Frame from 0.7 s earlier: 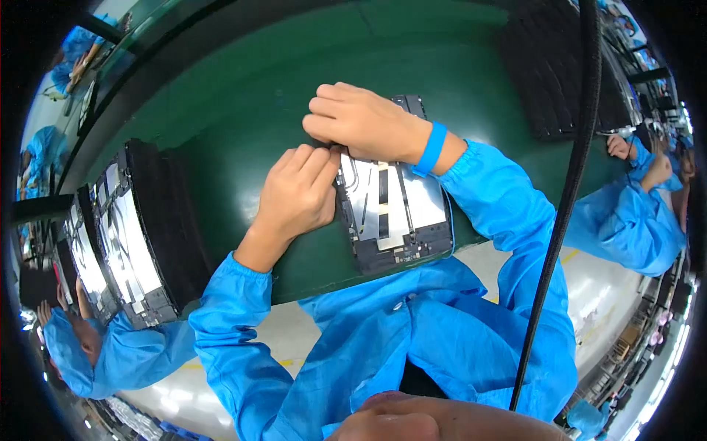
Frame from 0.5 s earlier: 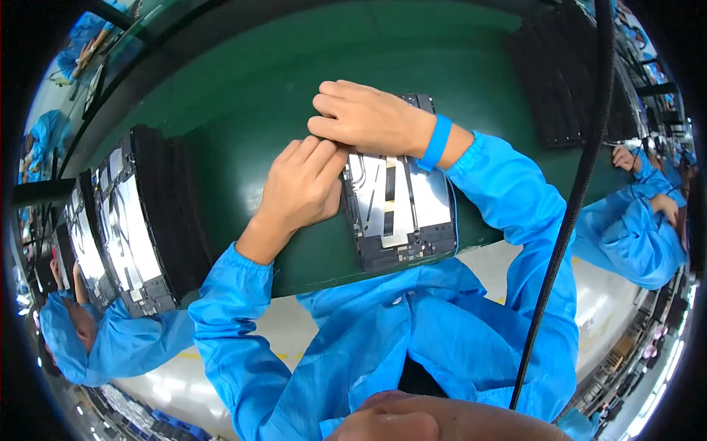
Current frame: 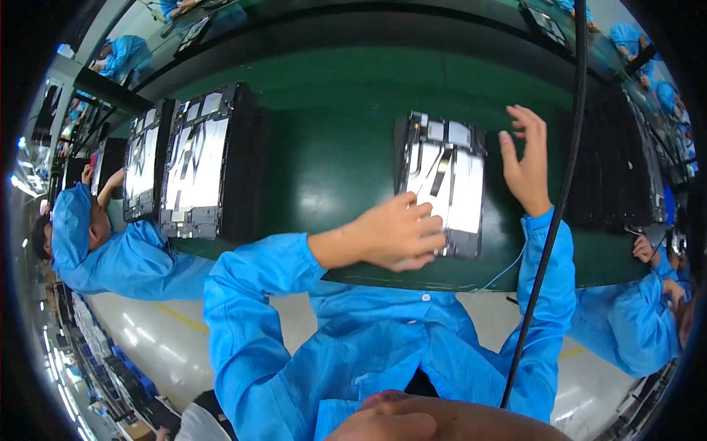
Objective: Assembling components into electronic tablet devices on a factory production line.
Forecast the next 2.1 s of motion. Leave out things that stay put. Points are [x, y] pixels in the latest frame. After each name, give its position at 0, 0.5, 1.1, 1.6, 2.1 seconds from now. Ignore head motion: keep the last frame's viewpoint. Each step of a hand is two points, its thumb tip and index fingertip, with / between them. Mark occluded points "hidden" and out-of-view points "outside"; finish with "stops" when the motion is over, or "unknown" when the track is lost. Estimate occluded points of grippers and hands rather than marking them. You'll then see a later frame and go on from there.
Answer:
black tablet chassis with silver interior: [444, 183] [415, 44] [377, 47] stops
black tablet chassis with silver interior: [199, 162] [199, 162] [199, 162] [177, 148] [386, 172]
left hand: [427, 257]/[429, 239] [413, 79]/[418, 66] [166, 235]/[162, 230] [162, 228]/[157, 221] [309, 189]/[310, 178]
right hand: [504, 136]/[507, 110] [489, 137]/[491, 113] [248, 160]/[273, 147] [206, 170]/[228, 147] [419, 161]/[415, 164]

